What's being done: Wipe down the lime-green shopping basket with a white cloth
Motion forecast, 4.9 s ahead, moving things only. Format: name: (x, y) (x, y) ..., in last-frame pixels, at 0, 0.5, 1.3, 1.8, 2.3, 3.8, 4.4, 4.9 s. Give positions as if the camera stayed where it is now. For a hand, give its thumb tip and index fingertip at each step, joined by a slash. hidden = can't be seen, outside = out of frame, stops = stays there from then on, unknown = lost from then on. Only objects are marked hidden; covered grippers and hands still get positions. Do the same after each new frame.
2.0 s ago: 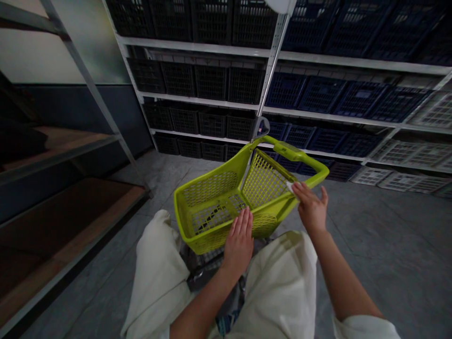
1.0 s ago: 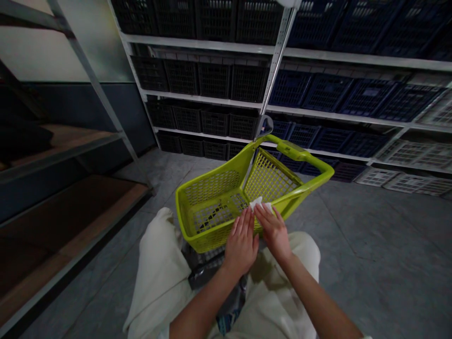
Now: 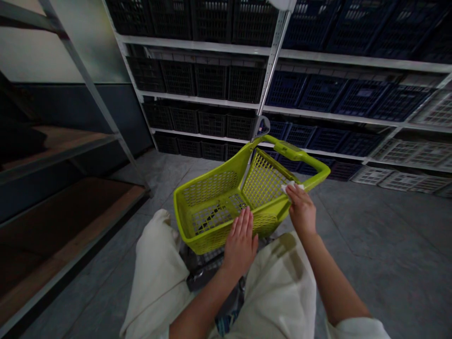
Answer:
small white cloth: (290, 187) (289, 189) (286, 189) (266, 200) (254, 204) (252, 203) (263, 199) (288, 187)
right hand: (295, 204)/(283, 188) (300, 203)/(286, 188) (291, 207)/(281, 189) (280, 215)/(264, 201) (262, 227)/(250, 207) (261, 226)/(247, 210) (268, 219)/(257, 201) (299, 205)/(286, 188)

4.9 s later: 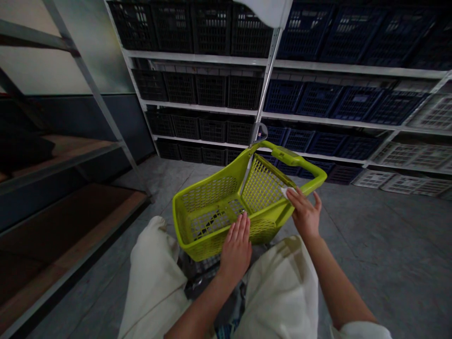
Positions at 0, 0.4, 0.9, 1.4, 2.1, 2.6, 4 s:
lime-green shopping basket cart: (237, 201) (238, 200) (237, 202) (237, 202) (236, 201) (236, 201) (221, 192)
small white cloth: (285, 191) (253, 208) (284, 192) (280, 195) (287, 191) (256, 207) (263, 183)
left hand: (250, 241)/(250, 218) (248, 240)/(249, 218) (252, 241)/(250, 217) (249, 241)/(249, 218) (248, 241)/(248, 218) (247, 240)/(248, 218) (217, 219)/(218, 202)
right hand: (297, 209)/(284, 192) (258, 231)/(245, 213) (290, 211)/(280, 194) (293, 211)/(279, 196) (297, 210)/(283, 193) (271, 223)/(254, 211) (272, 198)/(261, 182)

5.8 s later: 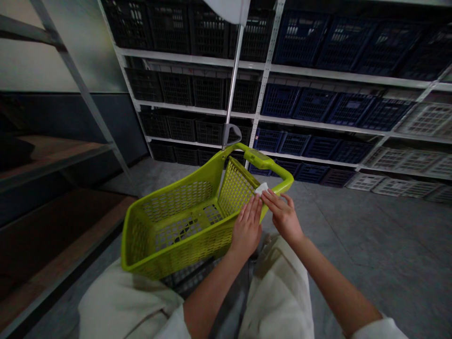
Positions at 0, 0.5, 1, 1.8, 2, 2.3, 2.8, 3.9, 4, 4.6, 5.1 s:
small white cloth: (261, 189) (262, 190) (272, 184) (262, 192) (284, 180) (265, 192) (275, 190) (266, 189) (278, 183) (270, 185) (264, 188)
right hand: (277, 206)/(262, 195) (280, 204)/(263, 192) (286, 199)/(270, 187) (278, 209)/(262, 194) (295, 198)/(282, 180) (282, 209)/(266, 194) (288, 209)/(275, 194) (282, 206)/(267, 193) (290, 201)/(277, 186) (282, 204)/(269, 189) (278, 205)/(263, 191)

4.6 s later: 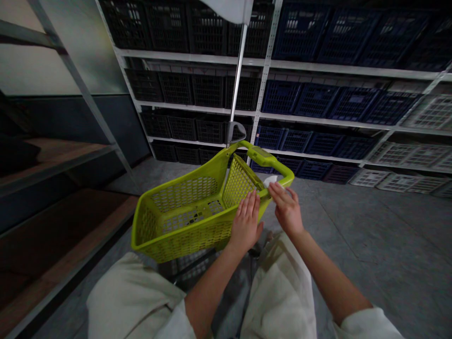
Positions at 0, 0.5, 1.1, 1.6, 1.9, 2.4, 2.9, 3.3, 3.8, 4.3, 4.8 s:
small white cloth: (270, 182) (264, 184) (272, 182) (259, 189) (279, 180) (262, 188) (268, 184) (276, 183) (260, 188) (264, 186) (275, 182)
right hand: (282, 200)/(269, 185) (278, 201)/(263, 187) (288, 193)/(269, 182) (270, 205)/(255, 191) (293, 191)/(276, 178) (273, 205)/(258, 191) (280, 200)/(266, 183) (291, 194)/(274, 180) (272, 207)/(257, 192) (276, 206)/(263, 188) (284, 201)/(275, 182)

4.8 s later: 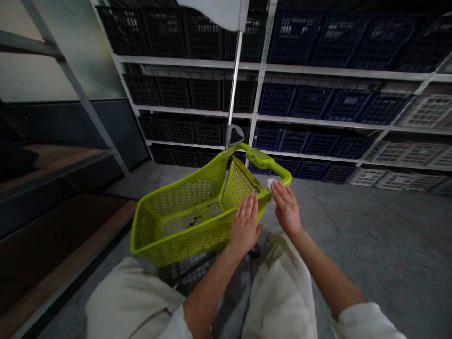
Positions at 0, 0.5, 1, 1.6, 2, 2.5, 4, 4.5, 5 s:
lime-green shopping basket cart: (208, 205) (207, 205) (208, 205) (207, 206) (207, 206) (208, 205) (202, 194) (197, 198) (193, 198)
small white cloth: (272, 184) (284, 179) (283, 176) (286, 174) (260, 189) (258, 190) (222, 196) (193, 211) (194, 221)
left hand: (261, 222)/(257, 197) (262, 223)/(257, 198) (262, 223)/(256, 198) (262, 222)/(256, 198) (261, 222)/(257, 198) (262, 223)/(258, 198) (184, 208)/(186, 193) unknown
right hand: (282, 202)/(272, 183) (292, 194)/(282, 174) (294, 188)/(280, 174) (297, 186)/(284, 173) (269, 205)/(253, 194) (265, 207)/(252, 194) (237, 205)/(218, 195) (201, 215)/(182, 205) (201, 222)/(182, 213)

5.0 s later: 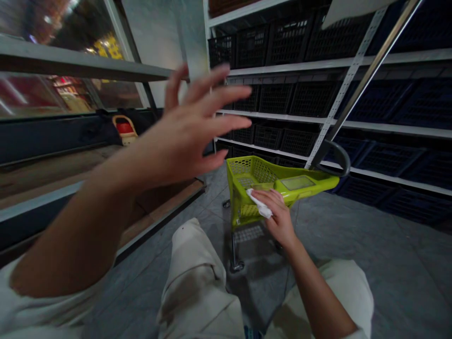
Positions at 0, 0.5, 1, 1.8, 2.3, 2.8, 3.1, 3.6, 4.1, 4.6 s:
small white cloth: (260, 204) (294, 199) (272, 201) (278, 200) (281, 199) (278, 199) (276, 199) (279, 198) stops
left hand: (221, 165)/(219, 140) (253, 220)/(255, 192) (252, 217)/(254, 193) (254, 219)/(256, 195) stops
right hand: (265, 207)/(253, 195) (299, 207)/(289, 187) (284, 217)/(269, 191) (284, 221)/(274, 192) (287, 217)/(277, 190) stops

